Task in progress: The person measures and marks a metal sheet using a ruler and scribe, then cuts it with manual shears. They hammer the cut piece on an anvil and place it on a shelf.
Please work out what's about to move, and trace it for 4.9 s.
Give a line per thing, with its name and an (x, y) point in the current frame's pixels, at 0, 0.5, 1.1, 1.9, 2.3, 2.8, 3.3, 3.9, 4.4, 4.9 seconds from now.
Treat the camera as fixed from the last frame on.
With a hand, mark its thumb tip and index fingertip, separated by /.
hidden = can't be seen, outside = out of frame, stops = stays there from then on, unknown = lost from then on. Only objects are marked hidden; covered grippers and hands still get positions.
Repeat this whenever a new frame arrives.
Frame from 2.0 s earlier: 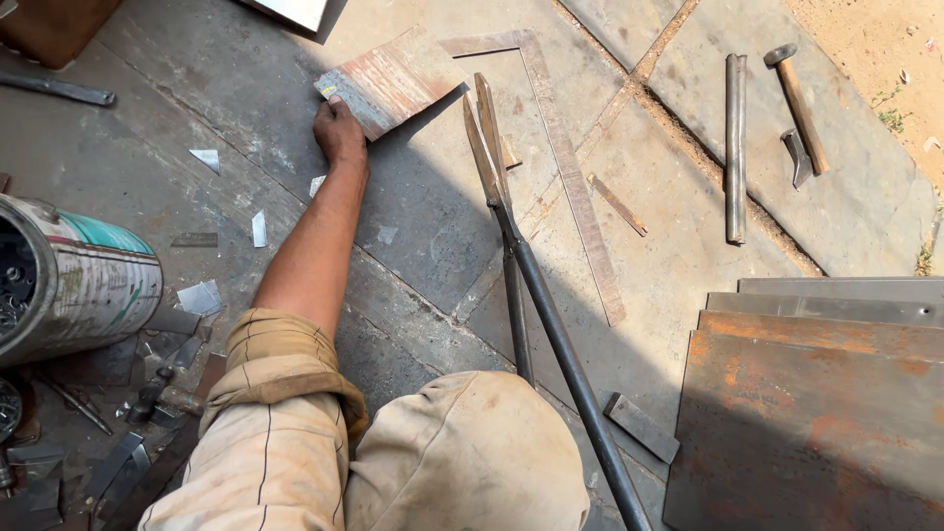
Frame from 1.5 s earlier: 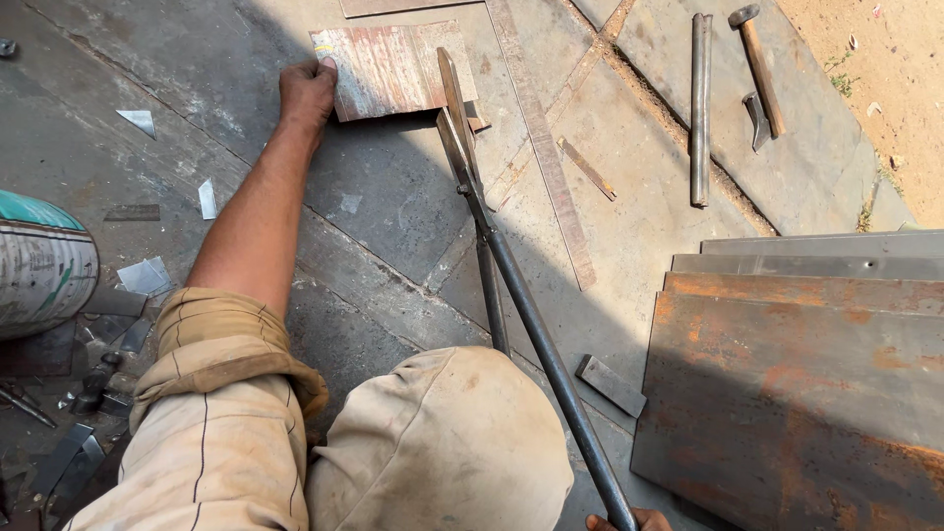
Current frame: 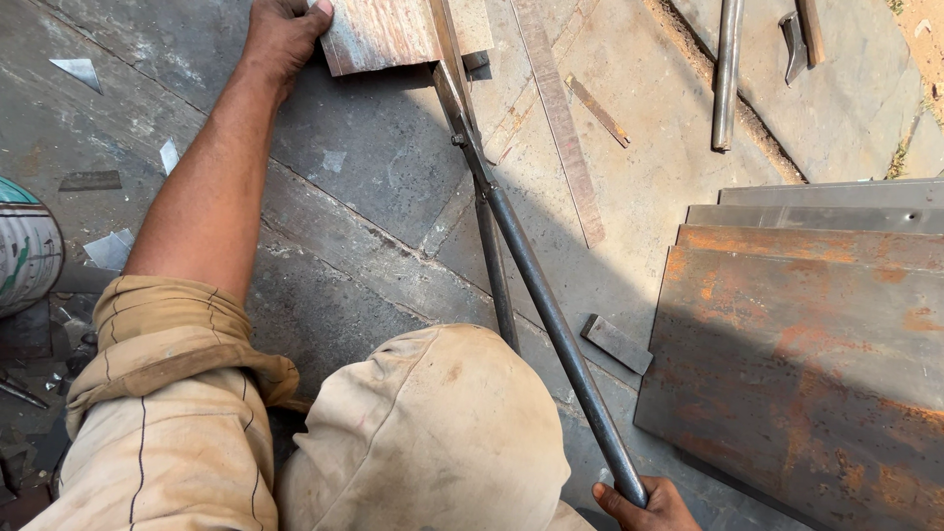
square rusty metal sheet: (398, 30) (398, 36) (396, 36) (391, 26) (391, 50) (396, 55) (396, 60) (384, 72) hidden hidden
long-handled metal shears: (499, 204) (498, 207) (489, 209) (496, 206) (492, 205) (493, 206) (494, 201) (487, 207) (528, 340) (455, 338)
left hand: (329, 5)/(330, 9) (332, 10)/(329, 9) (328, 8)/(321, 17) (331, 18)/(322, 31) (333, 34)/(329, 49) (330, 32)/(326, 38) (344, 54)/(337, 67) (347, 59)/(338, 77) (522, 421)/(528, 426) (517, 364)/(520, 371)
right hand: (598, 488)/(617, 514) (593, 483)/(612, 509) (580, 488)/(600, 528) (594, 488)/(617, 526) (588, 485)/(613, 526) (598, 513)/(610, 509) (582, 475)/(610, 515) (583, 486)/(608, 501) (559, 512)/(580, 482) (451, 447)/(458, 449)

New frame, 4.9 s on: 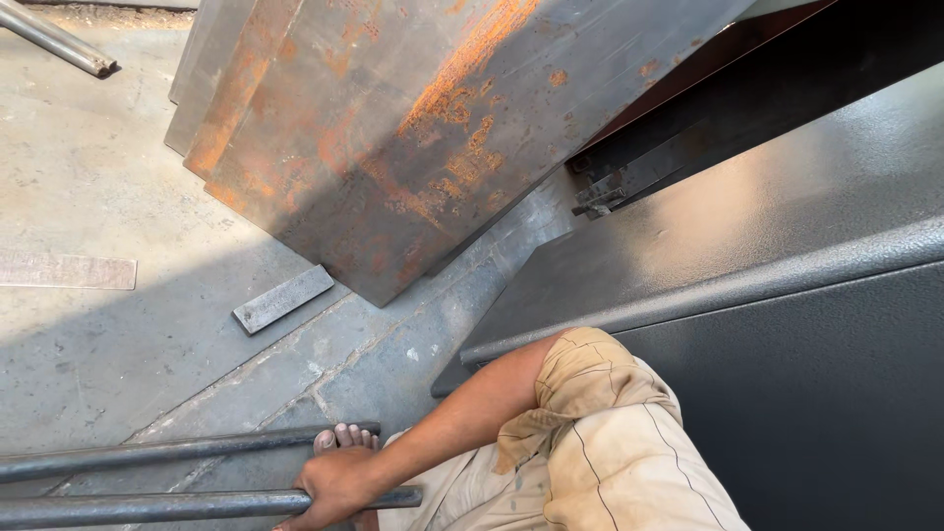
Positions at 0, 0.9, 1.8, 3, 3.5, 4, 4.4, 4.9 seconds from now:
long-handled metal shears: (162, 494) hidden outside outside outside outside hidden hidden
right hand: outside/(311, 510) outside (22, 211)/(55, 171) unknown

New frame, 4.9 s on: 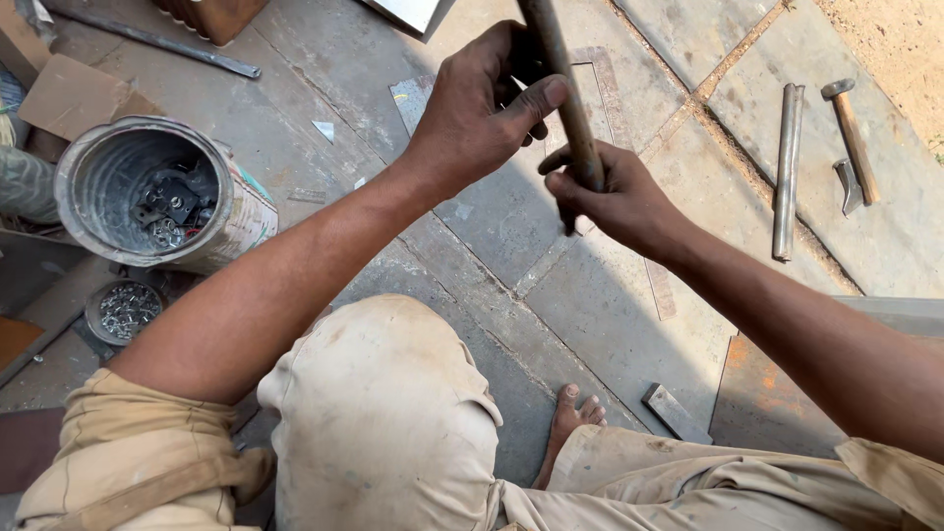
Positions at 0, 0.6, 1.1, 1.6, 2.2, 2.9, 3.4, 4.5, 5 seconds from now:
square rusty metal sheet: (413, 103) (437, 93) (508, 52) (508, 59) (500, 84) (503, 89) (483, 62) (408, 278) (415, 253)
ball-peen hammer with wooden handle: (566, 96) (626, 198) (570, 231) stops
left hand: (556, 96)/(542, 73) (441, 132)/(434, 132) (486, 4)/(491, 4) (477, 65)/(470, 62) (462, 98)/(460, 89) (413, 90)/(445, 133) (437, 71)/(438, 74) (386, 256)/(385, 243) (374, 244)/(376, 213)
right hand: (545, 186)/(553, 164) (677, 222)/(692, 217) (585, 15)/(561, 40) (549, 46)/(531, 64) (543, 69)/(526, 81) (556, 86)/(542, 71) (582, 35)/(555, 16) (574, 183)/(572, 170) (571, 181)/(563, 108)

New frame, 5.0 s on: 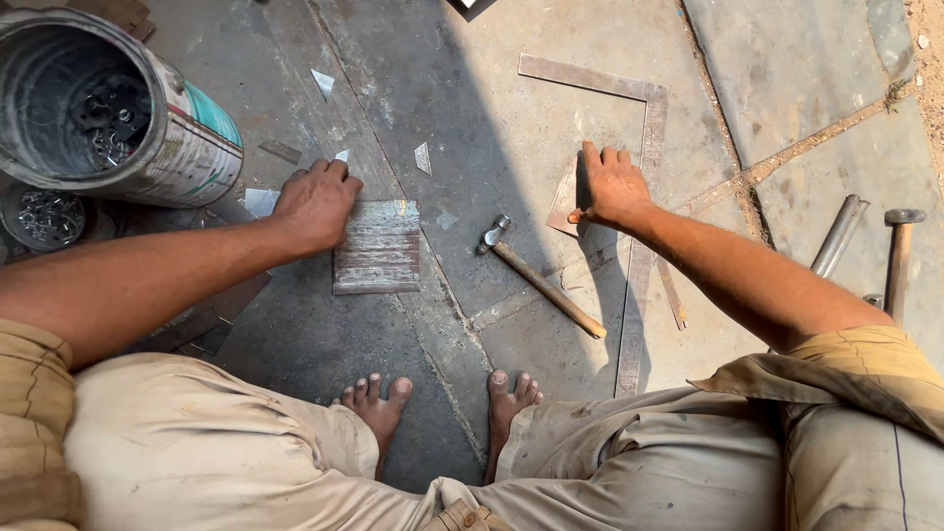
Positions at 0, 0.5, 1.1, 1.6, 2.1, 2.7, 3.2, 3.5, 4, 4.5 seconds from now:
square rusty metal sheet: (378, 248) (384, 244) (382, 234) (388, 233) (389, 233) (390, 232) (390, 232) (390, 232) (392, 229) (393, 241)
small rectangular metal offcut: (569, 199) (462, 228) (415, 234) (417, 239) (421, 249) (416, 246) (419, 252) (415, 252) (414, 239) (458, 194)
left hand: (336, 225)/(351, 191) (355, 315)/(394, 265) (347, 330)/(386, 280) (349, 317)/(391, 272) (351, 318)/(400, 271) (352, 314)/(394, 272) (353, 314)/(399, 271) (351, 311)/(394, 272) (348, 304)/(404, 264) (356, 243)/(367, 206)
right hand: (575, 223)/(595, 142) (494, 246)/(459, 217) (429, 266)/(417, 221) (426, 261)/(416, 218) (430, 261)/(419, 218) (425, 260)/(412, 217) (430, 261)/(413, 219) (429, 260)/(413, 216) (425, 268)/(406, 224) (466, 233)/(464, 175)

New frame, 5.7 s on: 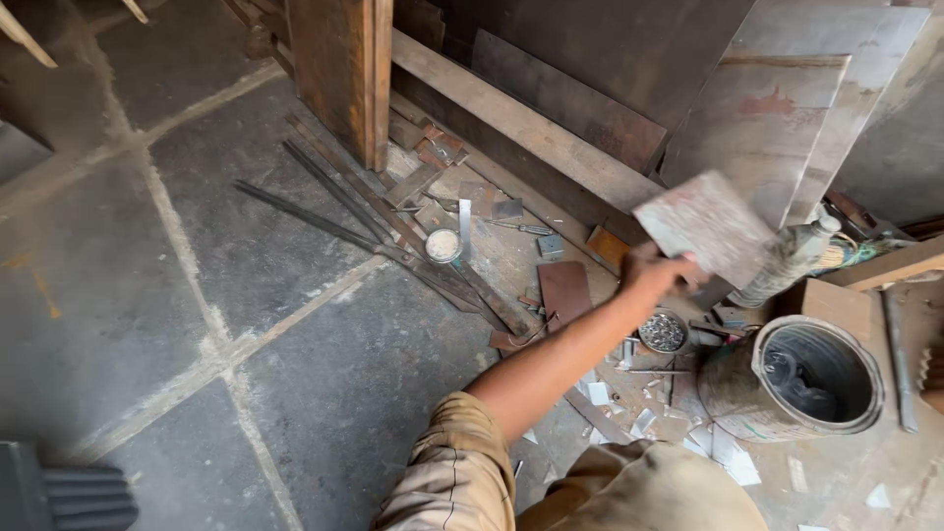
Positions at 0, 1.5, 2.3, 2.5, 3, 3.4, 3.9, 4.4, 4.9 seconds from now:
square rusty metal sheet: (708, 230) (687, 218) (687, 220) (688, 220) (683, 222) (681, 226) (674, 233) stops
ball-peen hammer with wooden handle: hidden (736, 242) (732, 220) (719, 213) (743, 243) (782, 251) (755, 261) (756, 261) (763, 251)
left hand: (696, 263)/(693, 256) (685, 247)/(687, 267) (687, 246)/(690, 265) (685, 248)/(688, 266) (684, 251)/(688, 268) stops
right hand: (833, 474)/(830, 492) (740, 305)/(753, 331) (724, 279)/(738, 307) (717, 272)/(733, 301) (744, 299)/(761, 330) (765, 322)/(774, 351) (750, 320)/(758, 344) (747, 318)/(756, 344) (738, 302)/(751, 328)

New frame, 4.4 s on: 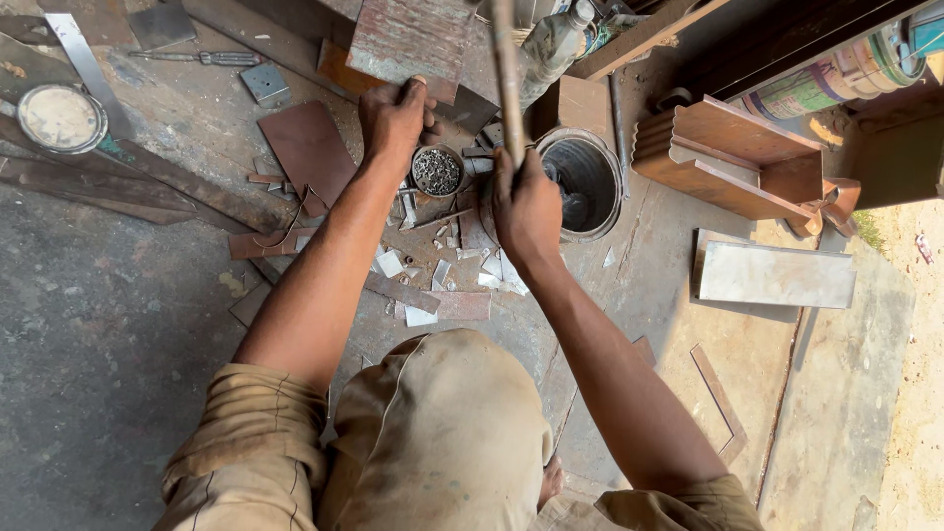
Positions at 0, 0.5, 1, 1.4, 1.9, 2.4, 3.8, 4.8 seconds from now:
square rusty metal sheet: (413, 41) (412, 35) (415, 26) (412, 39) (413, 42) (412, 42) (419, 21) (421, 26)
ball-peen hammer with wooden handle: (507, 81) (514, 66) (472, 45) (478, 62) (478, 53) (452, 37) (561, 74) (495, 35)
left hand: (422, 76)/(431, 101) (422, 71)/(431, 93) (423, 65)/(431, 88) (423, 73)/(434, 88) (422, 78)/(431, 97) (422, 79)/(431, 99) (374, 64)/(363, 44) (378, 76)/(370, 62)
right hand: (504, 146)/(514, 170) (494, 131)/(508, 154) (475, 120)/(494, 143) (471, 120)/(485, 137) (470, 117)/(488, 142) (457, 93)/(479, 121) (549, 158)/(552, 190) (480, 96)/(496, 128)

